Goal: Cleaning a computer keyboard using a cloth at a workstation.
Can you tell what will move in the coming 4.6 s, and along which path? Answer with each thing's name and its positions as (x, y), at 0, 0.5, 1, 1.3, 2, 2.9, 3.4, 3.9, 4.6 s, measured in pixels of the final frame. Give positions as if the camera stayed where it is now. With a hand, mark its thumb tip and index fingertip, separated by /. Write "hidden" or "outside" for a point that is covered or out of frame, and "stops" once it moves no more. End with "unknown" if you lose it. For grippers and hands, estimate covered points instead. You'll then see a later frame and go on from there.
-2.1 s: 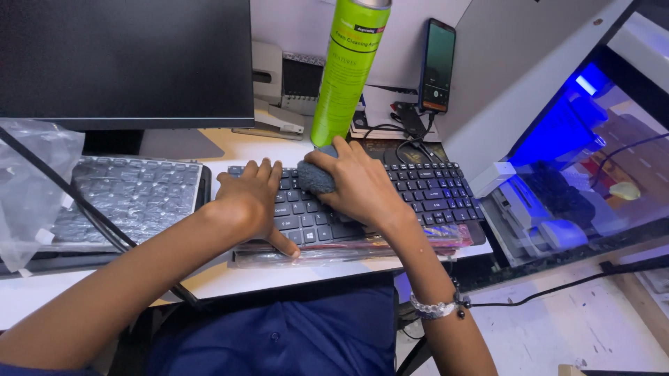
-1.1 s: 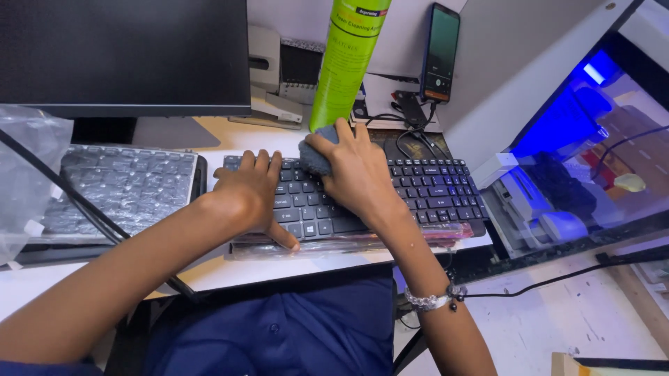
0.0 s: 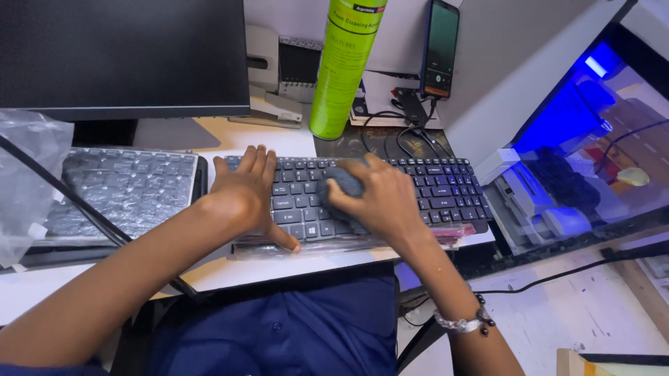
grey cleaning cloth: (343, 191) (427, 176) (315, 184) (373, 181) (432, 172) (299, 225) (399, 212) (301, 236) (378, 220)
left hand: (302, 252)/(272, 158) (305, 252)/(270, 159) (303, 252)/(272, 159) (300, 252)/(269, 159) (301, 252)/(269, 158) (283, 253)/(271, 157) (304, 255)/(270, 160) (289, 252)/(273, 159) (303, 257)/(272, 159)
right hand: (327, 185)/(339, 170) (419, 161)/(430, 166) (297, 179)/(322, 167) (357, 174)/(380, 168) (422, 159)/(443, 165) (279, 236)/(295, 205) (385, 216)/(402, 195) (288, 247)/(303, 220) (361, 219)/(384, 205)

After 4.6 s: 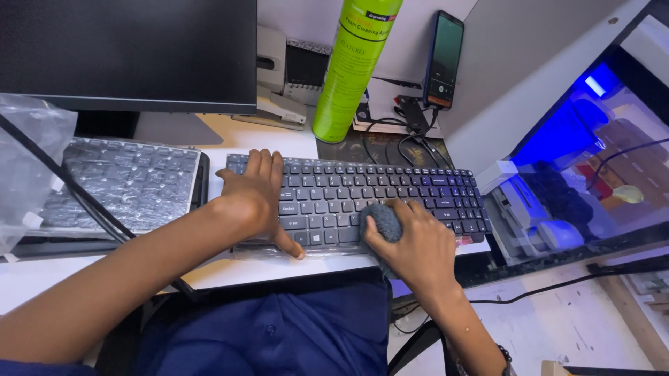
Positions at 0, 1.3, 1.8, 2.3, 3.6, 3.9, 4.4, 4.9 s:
grey cleaning cloth: (380, 225) (341, 200) (367, 182) (334, 207) (411, 168) (339, 200) (329, 192) (306, 204)
right hand: (365, 223)/(387, 210) (324, 204)/(348, 185) (350, 180)/(372, 167) (317, 206)/(339, 189) (405, 160)/(412, 144) (321, 201)/(336, 184) (308, 189)/(328, 184) (287, 198)/(301, 188)

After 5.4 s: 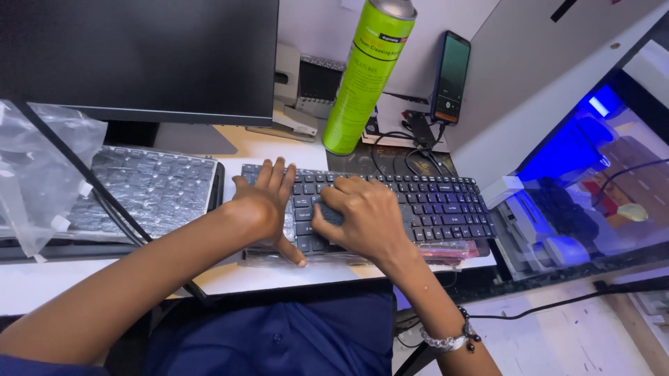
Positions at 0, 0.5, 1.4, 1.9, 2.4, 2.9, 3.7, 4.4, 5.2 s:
grey cleaning cloth: (330, 215) (336, 201) (321, 223) (311, 216) (326, 194) (337, 217) (321, 219) (382, 166) (436, 139)
left hand: (310, 267)/(292, 170) (310, 267)/(292, 171) (309, 274)/(307, 170) (309, 264)/(306, 173) (311, 259)/(304, 171) (312, 262)/(306, 173) (312, 264)/(305, 174) (306, 260)/(299, 171) (307, 276)/(326, 184)
right hand: (317, 208)/(325, 204) (321, 188)/(329, 186) (303, 221)/(318, 214) (299, 224)/(310, 214) (303, 198)/(317, 185) (332, 234)/(325, 216) (315, 236)/(311, 223) (360, 175)/(367, 164) (410, 138)/(415, 130)

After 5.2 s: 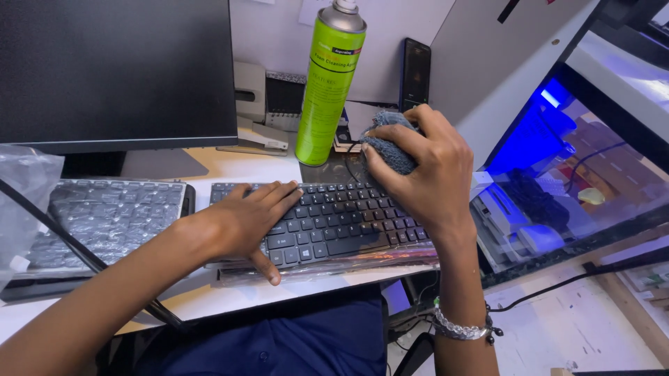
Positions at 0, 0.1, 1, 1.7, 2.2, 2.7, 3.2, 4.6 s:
left hand: (283, 290)/(298, 196) (282, 291)/(300, 197) (265, 270)/(275, 213) (265, 270)/(298, 200) (248, 271)/(280, 214) (264, 273)/(284, 215) (280, 301)/(321, 224) (277, 270)/(269, 200)

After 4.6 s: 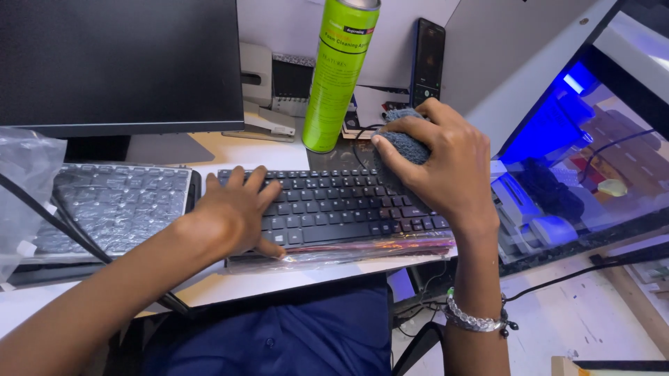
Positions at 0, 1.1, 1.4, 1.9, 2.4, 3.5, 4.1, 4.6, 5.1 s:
grey cleaning cloth: (406, 138) (354, 203) (321, 198) (341, 184) (371, 177) (413, 207) (402, 223) (398, 227) (340, 253)
black laptop keyboard with silver back: (346, 207) (312, 210) stops
left hand: (285, 259)/(276, 188) (277, 263)/(272, 182) (300, 262)/(291, 167) (303, 254)/(280, 173) (304, 253)/(280, 173) (302, 254)/(281, 176) (302, 256)/(281, 177) (302, 255)/(282, 176) (294, 252)/(285, 175)
right hand: (379, 136)/(387, 134) (327, 180)/(343, 152) (292, 189)/(335, 175) (332, 163)/(354, 167) (361, 160)/(381, 167) (384, 192)/(400, 183) (373, 211)/(384, 200) (378, 222)/(381, 208) (313, 253)/(304, 232)

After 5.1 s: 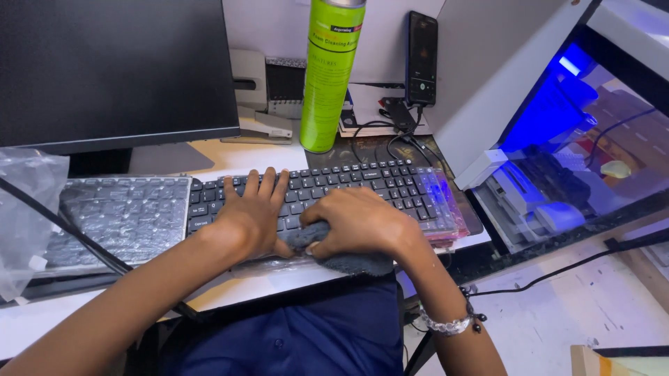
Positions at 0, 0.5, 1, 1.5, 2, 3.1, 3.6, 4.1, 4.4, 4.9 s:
grey cleaning cloth: (340, 249) (375, 234) (444, 198) (493, 141) (391, 168) (335, 211) (349, 230) (333, 213) (330, 197) (351, 232)
black laptop keyboard with silver back: (311, 205) (317, 201) (315, 205) (333, 176) (319, 211) (325, 209) (326, 210) (326, 212) stops
left hand: (297, 250)/(284, 175) (315, 251)/(289, 175) (293, 243)/(293, 196) (285, 157)/(261, 162) (286, 197)/(281, 171) (306, 260)/(297, 192) (305, 265)/(300, 191) (304, 268)/(302, 191) stops
right hand: (313, 249)/(303, 230) (349, 248)/(335, 231) (424, 200)/(425, 173) (508, 114)/(511, 111) (364, 159)/(377, 138) (332, 223)/(319, 206) (356, 244)/(332, 234) (350, 217)/(324, 211) (349, 200)/(319, 196) (367, 239)/(336, 245)

